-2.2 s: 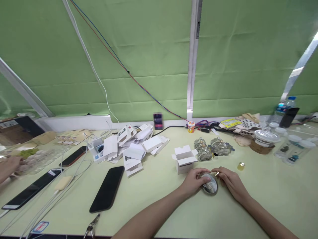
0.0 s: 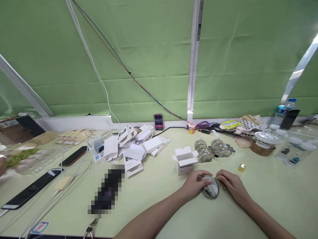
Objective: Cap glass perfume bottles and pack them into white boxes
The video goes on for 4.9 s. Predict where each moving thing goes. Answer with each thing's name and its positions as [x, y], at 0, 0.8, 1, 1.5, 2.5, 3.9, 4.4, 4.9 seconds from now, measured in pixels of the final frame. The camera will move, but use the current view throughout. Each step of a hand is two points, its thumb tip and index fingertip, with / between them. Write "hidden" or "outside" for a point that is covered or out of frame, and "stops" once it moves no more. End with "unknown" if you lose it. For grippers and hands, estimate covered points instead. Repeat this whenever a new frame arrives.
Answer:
round glass perfume bottle: [211, 188] [212, 187] [212, 187] [211, 186] [209, 184] [181, 162] [182, 162] hidden
gold bottle cap: [242, 168] [242, 168] hidden hidden [216, 175] [184, 160] [185, 161] [184, 156]
left hand: [214, 182]/[214, 176] [215, 182]/[215, 175] [216, 182]/[214, 175] [214, 182]/[214, 175] [215, 185]/[212, 175] [183, 166]/[184, 159] [183, 166]/[185, 162] [184, 164]/[173, 157]
right hand: [218, 174]/[217, 181] [223, 171]/[218, 166] [239, 165]/[236, 163] [234, 166]/[232, 163] [215, 181]/[212, 166] [188, 161]/[179, 159] [182, 166]/[181, 164] [202, 148]/[199, 149]

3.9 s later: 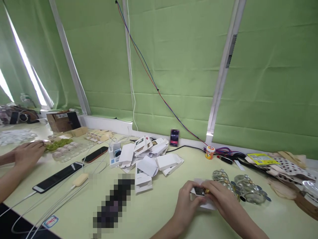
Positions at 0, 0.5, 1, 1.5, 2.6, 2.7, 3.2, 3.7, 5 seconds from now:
white box with brown picture: [204, 200] [203, 198] [206, 196] [206, 197] [209, 200] [210, 199] [207, 194] [206, 196] [210, 196]
left hand: [202, 198]/[203, 189] [201, 198]/[204, 193] [203, 196]/[190, 182] [203, 199]/[194, 185] [204, 196]/[205, 193] [200, 191]/[205, 192] [205, 198]/[202, 194] [205, 200]/[202, 187] [204, 199]/[207, 190]
right hand: [209, 193]/[198, 187] [200, 198]/[198, 194] [228, 182]/[223, 181] [219, 189]/[212, 185] [222, 204]/[211, 193] [219, 217]/[210, 193] [215, 192]/[211, 185] [214, 188]/[210, 189] [213, 183]/[211, 185]

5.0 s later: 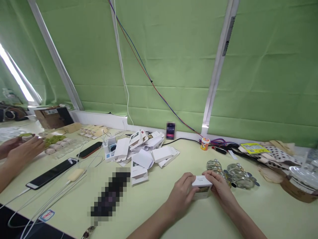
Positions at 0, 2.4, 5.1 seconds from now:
white box with brown picture: [202, 185] [195, 185] [191, 142]
left hand: [196, 188]/[199, 180] [191, 206]/[191, 170] [186, 164]/[188, 154]
right hand: [205, 173]/[203, 175] [195, 198]/[199, 171] unknown

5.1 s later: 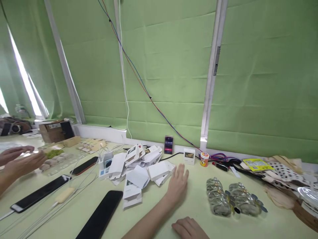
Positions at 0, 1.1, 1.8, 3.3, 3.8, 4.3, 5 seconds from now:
white box with green flower picture: [165, 173] [172, 177] [183, 188] [185, 198] [179, 187] [189, 198] [183, 212]
left hand: [185, 184]/[187, 171] [170, 183]/[166, 167] [174, 202]/[176, 176] [170, 182]/[170, 181] [182, 199]/[175, 181] [186, 215]/[184, 184] [178, 201]/[183, 190]

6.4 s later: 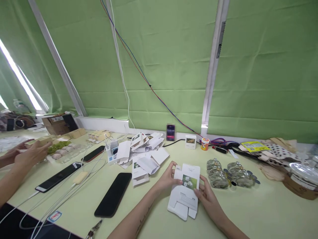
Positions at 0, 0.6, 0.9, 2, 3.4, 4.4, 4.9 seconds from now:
white box with green flower picture: [187, 189] [188, 186] [189, 183] [189, 183] [190, 175] [192, 172] [192, 172]
left hand: [184, 184]/[177, 169] [186, 178]/[177, 167] [188, 183]/[183, 169] [184, 176]/[182, 163] [185, 188]/[184, 168] [188, 191]/[185, 171] [187, 191]/[185, 171]
right hand: [197, 187]/[196, 175] [195, 186]/[191, 177] [197, 184]/[194, 177] [195, 185]/[197, 174] [198, 186]/[200, 168] stops

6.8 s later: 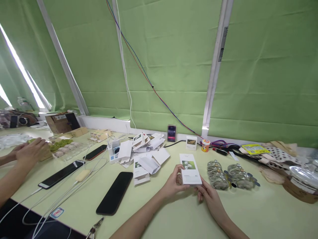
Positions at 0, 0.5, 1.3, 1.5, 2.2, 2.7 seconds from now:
white box with green flower picture: [190, 171] [193, 175] [189, 174] [192, 178] [195, 186] [192, 186]
left hand: [191, 188]/[185, 171] [192, 195]/[188, 175] [187, 182]/[180, 159] [186, 185]/[183, 163] [189, 187]/[190, 170] [189, 184]/[192, 172]
right hand: [198, 184]/[194, 173] [195, 190]/[195, 173] [198, 187]/[192, 183] [199, 184]/[196, 191] [211, 184]/[203, 179] [205, 186]/[201, 185]

